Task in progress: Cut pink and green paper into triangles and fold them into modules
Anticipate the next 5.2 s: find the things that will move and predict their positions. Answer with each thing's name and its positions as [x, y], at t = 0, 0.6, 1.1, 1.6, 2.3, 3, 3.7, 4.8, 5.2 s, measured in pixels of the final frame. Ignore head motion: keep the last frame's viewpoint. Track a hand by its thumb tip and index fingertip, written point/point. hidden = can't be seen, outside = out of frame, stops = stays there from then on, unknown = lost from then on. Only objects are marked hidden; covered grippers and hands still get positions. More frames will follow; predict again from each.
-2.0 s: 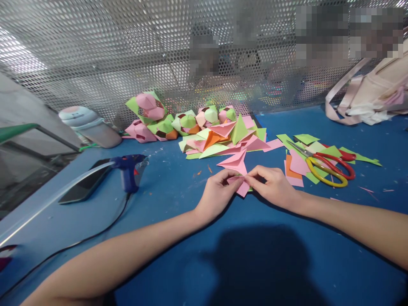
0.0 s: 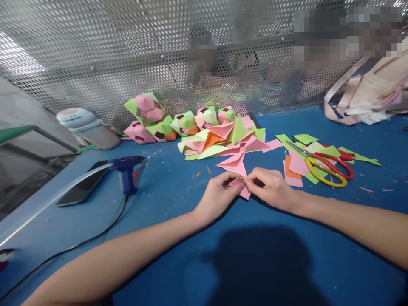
pink and green folded paper module: [243, 189] [242, 187] [236, 179] [221, 202] [206, 256] [169, 183] [187, 185] [189, 186] [190, 187]
blue hot glue gun: [127, 170] [127, 170] [127, 170] [127, 170] [139, 159] [210, 167] [204, 186] [209, 188] [209, 188]
left hand: [244, 183]/[245, 181] [243, 181]/[239, 184] [238, 173]/[231, 177] [219, 195]/[213, 190] [200, 250]/[201, 241] [171, 178]/[164, 183] [190, 179]/[184, 183] [191, 179]/[186, 184] [192, 181]/[186, 185]
right hand: [248, 181]/[250, 188] [248, 176]/[249, 184] [251, 165]/[250, 179] [162, 178]/[166, 168] [130, 170]/[138, 164] [213, 184]/[203, 182] [212, 194]/[208, 192] [215, 196]/[213, 195] [215, 196]/[212, 193]

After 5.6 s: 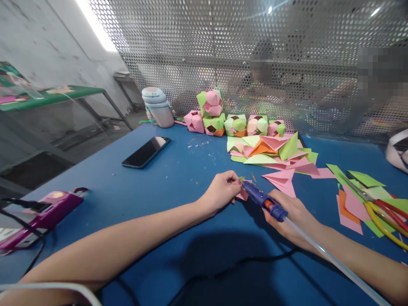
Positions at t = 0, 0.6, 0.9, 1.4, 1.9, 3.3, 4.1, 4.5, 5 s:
pink and green folded paper module: [242, 191] [242, 190] [243, 190] [242, 191] [242, 190] [249, 204] [256, 218] [261, 224] [262, 222]
blue hot glue gun: [264, 201] [268, 200] [268, 200] [264, 202] [268, 201] [269, 185] stops
left hand: [246, 185]/[240, 187] [244, 186]/[240, 187] [245, 185]/[240, 187] [247, 185]/[240, 188] [246, 185]/[240, 187] [250, 200]/[242, 201] [256, 216]/[251, 214] [261, 216]/[255, 218] [262, 210]/[258, 212]
right hand: [268, 211]/[267, 208] [270, 210]/[270, 207] [270, 209]/[269, 207] [269, 212]/[267, 209] [270, 209]/[270, 207] [265, 189]/[259, 181] [286, 220]/[296, 230] [263, 213]/[263, 214] [265, 212]/[267, 220]

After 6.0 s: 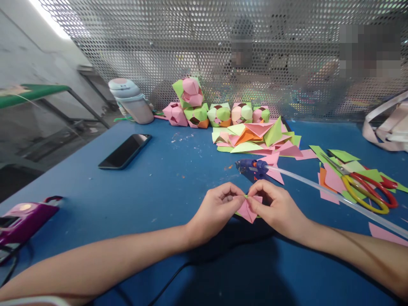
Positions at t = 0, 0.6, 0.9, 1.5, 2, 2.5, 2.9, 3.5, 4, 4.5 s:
pink and green folded paper module: [249, 208] [249, 212] [249, 210] [244, 197] [244, 198] [248, 205] [247, 207] [247, 210] [250, 215] [251, 216]
left hand: [246, 198]/[245, 201] [248, 198]/[246, 205] [245, 199]/[243, 203] [241, 193]/[233, 196] [243, 197]/[233, 198] [249, 194]/[242, 195] [249, 196]/[243, 199] [249, 198]/[250, 203] stops
right hand: [250, 199]/[251, 200] [251, 198]/[249, 202] [251, 198]/[247, 192] [251, 198]/[249, 183] [251, 200]/[250, 189] [251, 196]/[248, 192] [253, 198]/[248, 197] [252, 201]/[251, 200] [252, 200]/[250, 204] [253, 199]/[252, 207]

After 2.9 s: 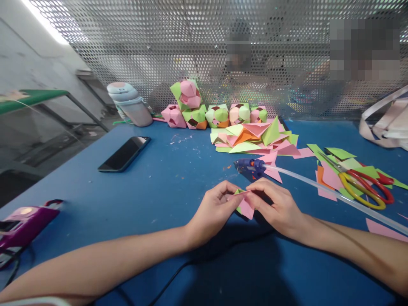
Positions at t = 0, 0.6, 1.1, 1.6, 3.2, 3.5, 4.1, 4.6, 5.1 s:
pink and green folded paper module: [245, 205] [246, 208] [248, 213] [249, 214] [228, 185] [230, 184] [234, 186] [226, 177] [227, 179]
blue hot glue gun: [251, 168] [251, 168] [251, 168] [251, 168] [251, 168] [253, 170] [253, 169] [256, 179] [252, 184]
left hand: [247, 195]/[241, 197] [247, 197]/[248, 201] [248, 198]/[247, 204] [248, 199]/[247, 204] [229, 184]/[229, 176] [230, 185]/[231, 176] [237, 176]/[234, 179] [229, 170]/[226, 172] [230, 172]/[228, 175]
right hand: [251, 196]/[246, 195] [250, 199]/[249, 198] [250, 198]/[248, 202] [251, 197]/[250, 205] unknown

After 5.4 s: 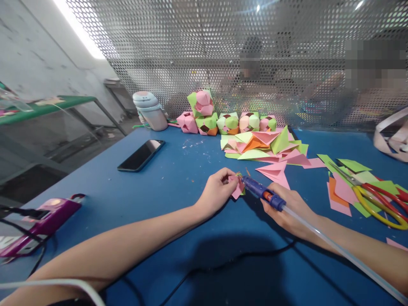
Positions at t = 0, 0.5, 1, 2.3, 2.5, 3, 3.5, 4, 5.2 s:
pink and green folded paper module: [238, 186] [237, 186] [237, 186] [236, 185] [238, 189] [245, 204] [253, 217] [258, 220] [263, 229]
blue hot glue gun: [263, 193] [264, 192] [266, 192] [267, 184] [265, 185] [268, 185] stops
left hand: [240, 179]/[238, 181] [239, 179]/[237, 181] [240, 179]/[237, 181] [237, 176]/[234, 179] [240, 179]/[235, 184] [248, 194]/[242, 198] [258, 205]/[251, 208] [256, 206]/[253, 209] [264, 217]/[259, 218]
right hand: [267, 203]/[268, 201] [268, 203]/[268, 199] [267, 202]/[270, 200] [266, 192]/[266, 191] [264, 192]/[261, 182] [272, 198]/[276, 195] [259, 213]/[259, 207] [261, 210]/[262, 214] [264, 216]/[266, 218]

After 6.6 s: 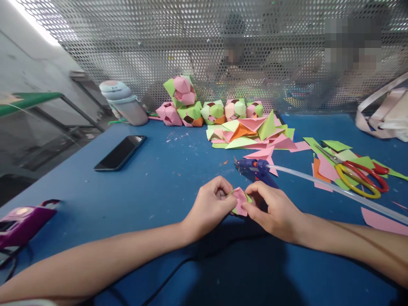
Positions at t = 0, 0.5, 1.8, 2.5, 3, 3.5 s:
left hand: [236, 198]/[229, 197] [242, 211]/[244, 199] [241, 191]/[240, 196] [238, 197]/[236, 195] [245, 201]/[240, 196] [242, 194]/[239, 195]
right hand: [242, 204]/[245, 201] [252, 198]/[250, 205] [246, 202]/[250, 206] [244, 202]/[245, 202] [251, 197]/[252, 203] [255, 197]/[256, 204]

